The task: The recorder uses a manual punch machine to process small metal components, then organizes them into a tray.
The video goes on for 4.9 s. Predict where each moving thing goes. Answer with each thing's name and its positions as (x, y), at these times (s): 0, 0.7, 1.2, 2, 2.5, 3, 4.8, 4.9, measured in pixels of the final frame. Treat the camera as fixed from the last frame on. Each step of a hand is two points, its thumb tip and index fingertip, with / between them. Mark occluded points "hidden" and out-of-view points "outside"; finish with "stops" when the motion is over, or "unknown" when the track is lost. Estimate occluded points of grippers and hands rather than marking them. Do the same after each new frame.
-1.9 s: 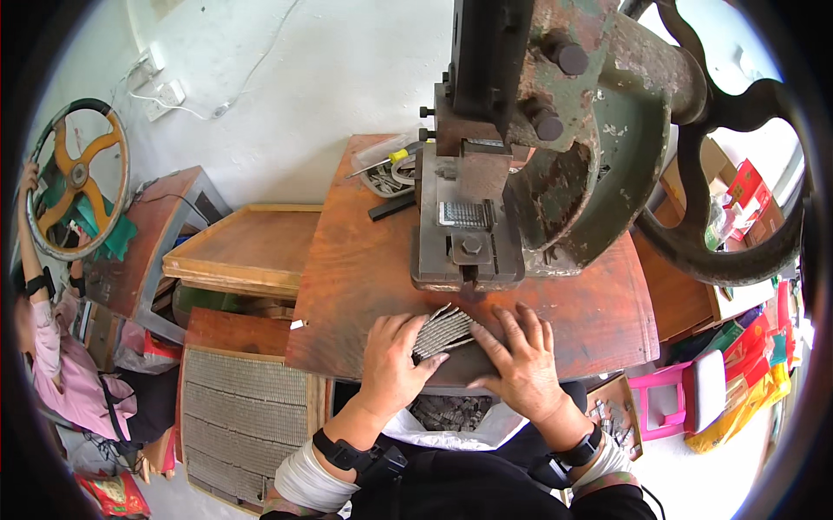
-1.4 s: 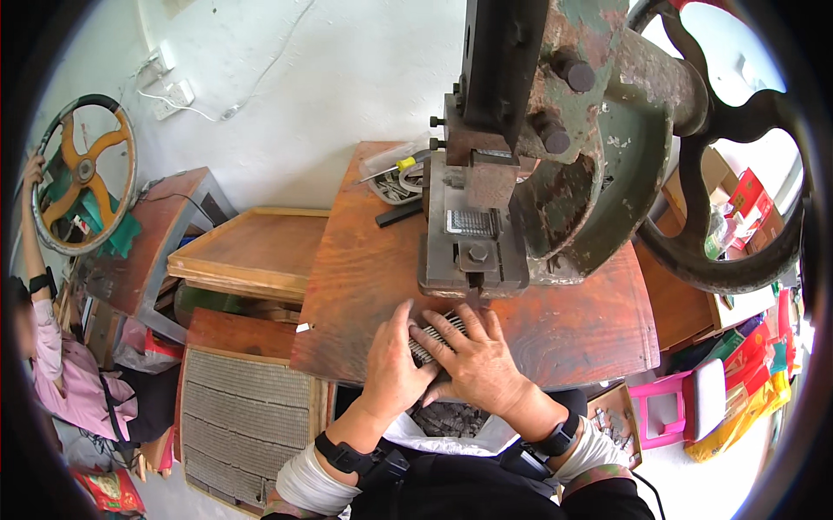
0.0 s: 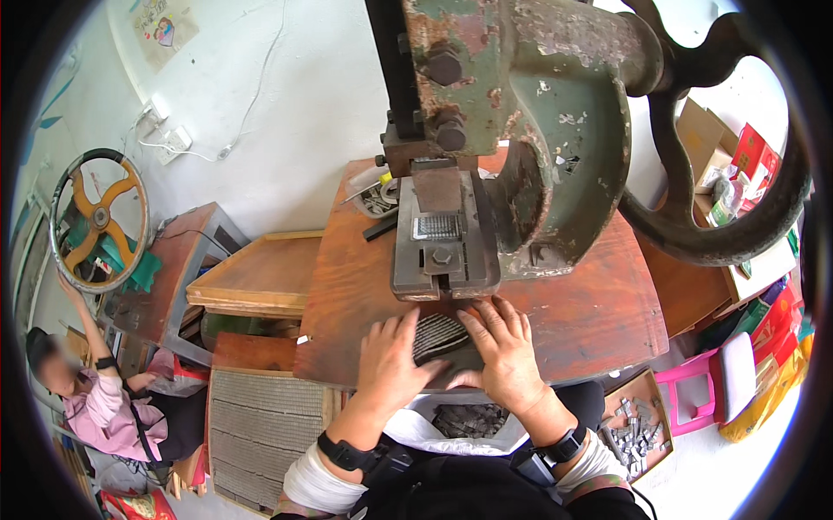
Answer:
stack of ribbed metal strips: (439, 338) (394, 408) (327, 463) (297, 502) (296, 499) hidden hidden hidden
bundle of flat metal strips: hidden hidden hidden (250, 502) (250, 502) (250, 502) (247, 473) (258, 462)
left hand: (439, 361)/(414, 304) (368, 377)/(411, 396) (333, 457)/(314, 447) (299, 506)/(293, 503) (295, 510)/(286, 502) (253, 505)/(239, 497) (260, 483)/(249, 472) (269, 471)/(258, 458)
right hand: (449, 383)/(463, 312) (471, 366)/(485, 327) (509, 349)/(504, 328) (512, 325)/(509, 313) (512, 326)/(510, 314) (358, 428)/(341, 424) (268, 478)/(253, 468) (281, 467)/(265, 454)

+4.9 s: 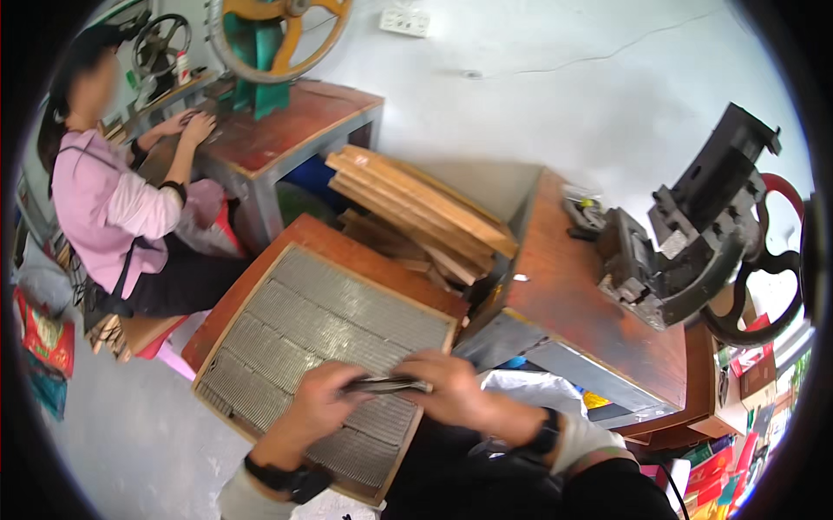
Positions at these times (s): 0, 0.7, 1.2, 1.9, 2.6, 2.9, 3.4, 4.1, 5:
bundle of flat metal strips: (387, 385) (580, 314) (590, 318) (590, 318) (590, 317) (586, 317) (593, 309) hidden hidden
small bundle of metal strips: hidden hidden (218, 398) hidden hidden hidden (226, 400) (236, 399) (224, 397)
left hand: (369, 401)/(362, 379) (579, 314)/(580, 283) (225, 414)/(216, 399) (220, 408)/(218, 381) (205, 397)/(204, 374) (201, 400)/(199, 378) (222, 401)/(215, 378) (229, 401)/(221, 376) (227, 401)/(224, 384)
right hand: (395, 400)/(390, 377) (584, 328)/(596, 301) (340, 429)/(324, 418) (265, 425)/(262, 418) (604, 331)/(604, 324) (594, 334)/(600, 324) (605, 319)/(612, 307) (256, 411)/(234, 396) (238, 405)/(221, 400)

